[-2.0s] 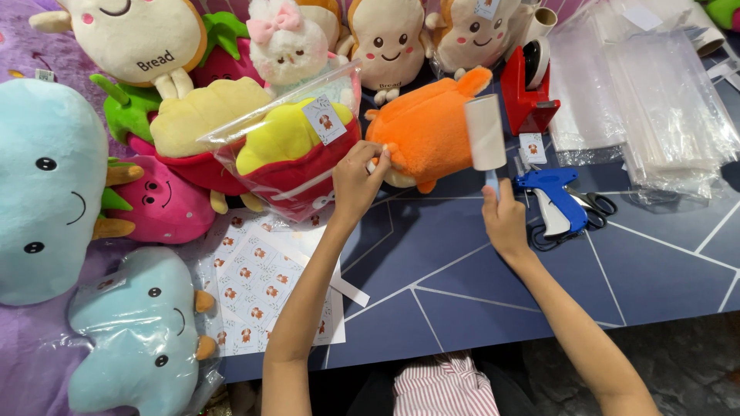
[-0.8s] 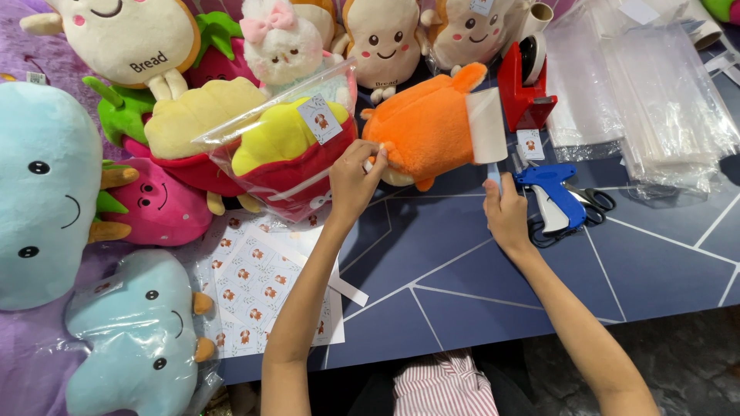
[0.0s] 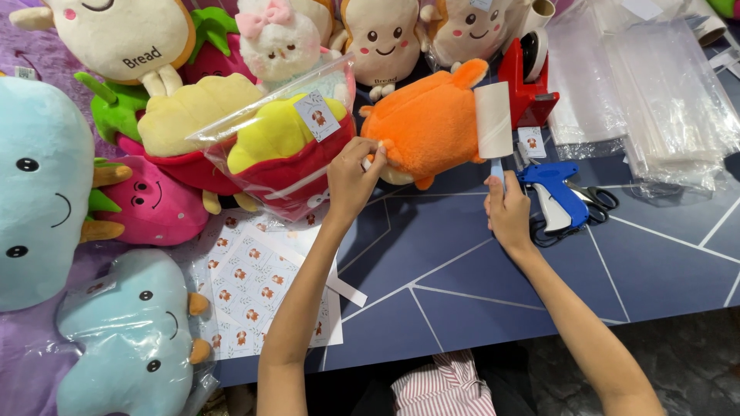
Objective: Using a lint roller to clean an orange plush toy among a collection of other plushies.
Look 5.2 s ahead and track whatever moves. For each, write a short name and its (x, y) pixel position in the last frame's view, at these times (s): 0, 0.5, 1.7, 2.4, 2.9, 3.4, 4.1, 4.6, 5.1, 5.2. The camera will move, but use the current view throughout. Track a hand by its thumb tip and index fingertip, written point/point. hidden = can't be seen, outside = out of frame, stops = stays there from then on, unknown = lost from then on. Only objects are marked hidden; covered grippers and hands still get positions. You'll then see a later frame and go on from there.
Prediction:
lint roller with blue handle: (495, 132) (479, 140) (456, 154) (462, 154) (459, 153) (450, 159) stops
right hand: (496, 176)/(486, 188) (481, 184)/(485, 190) (468, 195)/(475, 194) (471, 196)/(476, 196) (470, 195)/(476, 192) (465, 199)/(474, 199) stops

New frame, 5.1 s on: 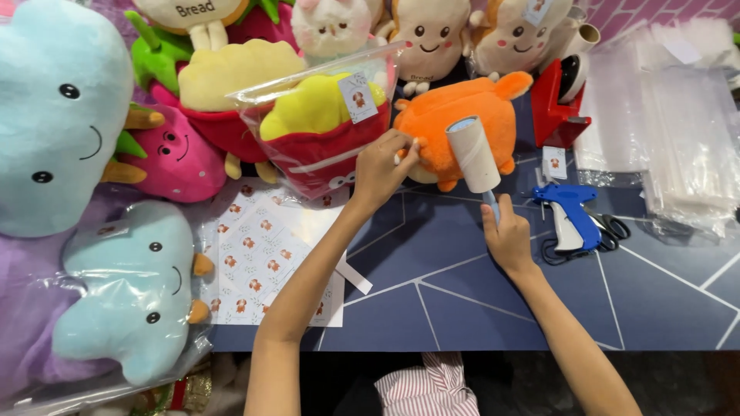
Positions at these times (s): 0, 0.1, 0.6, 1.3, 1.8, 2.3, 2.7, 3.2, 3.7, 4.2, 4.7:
lint roller with blue handle: (476, 165) (476, 166) (475, 165) (494, 158) (504, 153) (512, 151) (489, 158) (502, 151) (499, 153) (487, 157) (485, 159)
right hand: (484, 207)/(492, 204) (483, 207)/(490, 205) (482, 207)/(489, 205) (493, 201)/(494, 205) (499, 196)/(494, 203) (505, 193)/(497, 203) (489, 201)/(492, 204) (501, 194)/(500, 203) (499, 194)/(497, 203) (493, 199)/(496, 204) (491, 200)/(499, 210)

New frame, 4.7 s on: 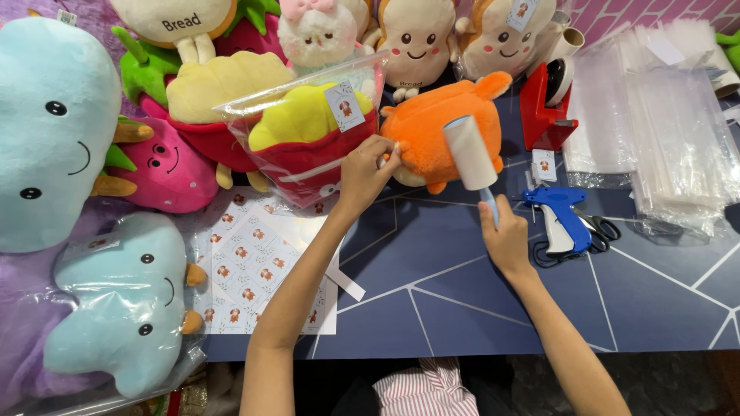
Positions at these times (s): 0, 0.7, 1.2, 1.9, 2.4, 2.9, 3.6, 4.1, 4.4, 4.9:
lint roller with blue handle: (474, 164) (505, 152) (506, 152) (510, 149) (508, 150) (505, 151) (507, 151) (514, 149) (460, 171) (497, 155)
right hand: (481, 205)/(490, 215) (503, 192)/(495, 208) (503, 193)/(494, 207) (508, 192)/(499, 207) (505, 192)/(497, 209) (503, 192)/(492, 209) (503, 193)/(494, 210) (512, 189)/(498, 206) (471, 209)/(480, 216) (495, 198)/(491, 209)

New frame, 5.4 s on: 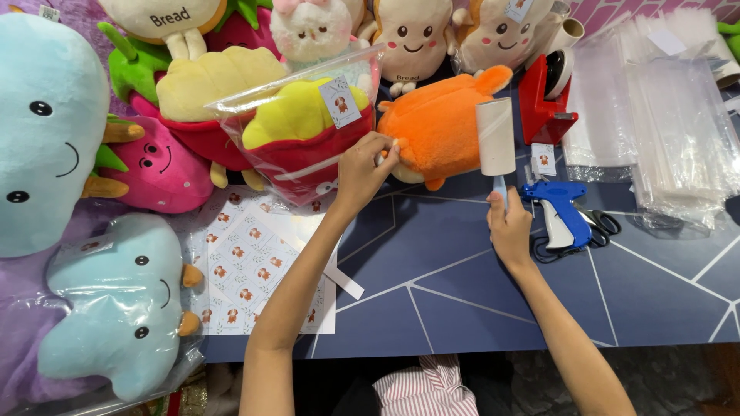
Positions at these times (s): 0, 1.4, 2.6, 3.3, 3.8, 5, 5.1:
lint roller with blue handle: (497, 149) (500, 147) (500, 148) (498, 149) (463, 165) (496, 150) (471, 160)
right hand: (496, 191)/(489, 205) (497, 189)/(490, 205) (496, 189)/(489, 204) (494, 191)/(489, 206) (476, 203)/(483, 209) (492, 192)/(485, 205) (479, 201)/(485, 208)

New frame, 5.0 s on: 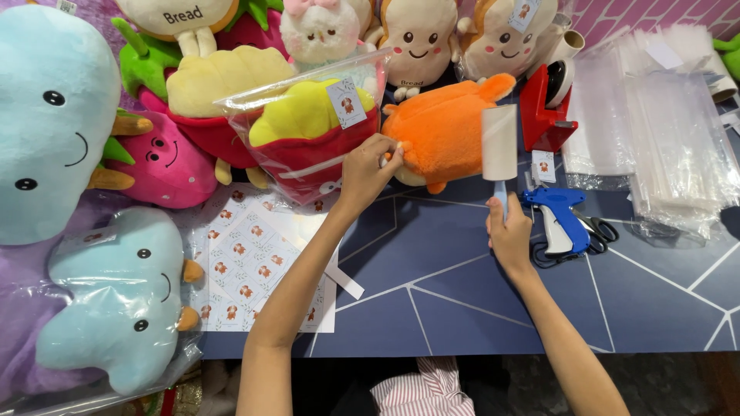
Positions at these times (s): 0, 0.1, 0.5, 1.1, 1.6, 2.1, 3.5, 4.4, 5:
lint roller with blue handle: (499, 155) (475, 165) (512, 153) (511, 151) (475, 164) (470, 167) (482, 164) (458, 176) (465, 170)
right hand: (494, 196)/(488, 209) (482, 205)/(487, 213) (503, 195)/(489, 209) (508, 193)/(496, 206) (485, 203)/(490, 208) (482, 207)/(487, 216) (487, 206)/(494, 212) (471, 213)/(482, 214) (474, 209)/(486, 217)

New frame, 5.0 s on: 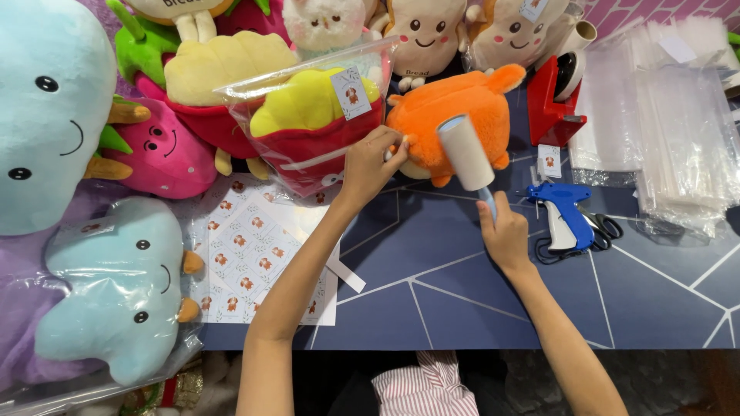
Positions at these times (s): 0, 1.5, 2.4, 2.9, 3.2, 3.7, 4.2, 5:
lint roller with blue handle: (471, 163) (512, 148) (467, 164) (482, 157) (487, 155) (466, 166) (518, 146) (516, 146)
right hand: (479, 203)/(491, 210) (505, 191)/(497, 205) (477, 201)/(485, 208) (480, 198)/(489, 210) (487, 195)/(495, 206) (474, 204)/(485, 209) (503, 187)/(498, 205) (503, 188)/(499, 207)

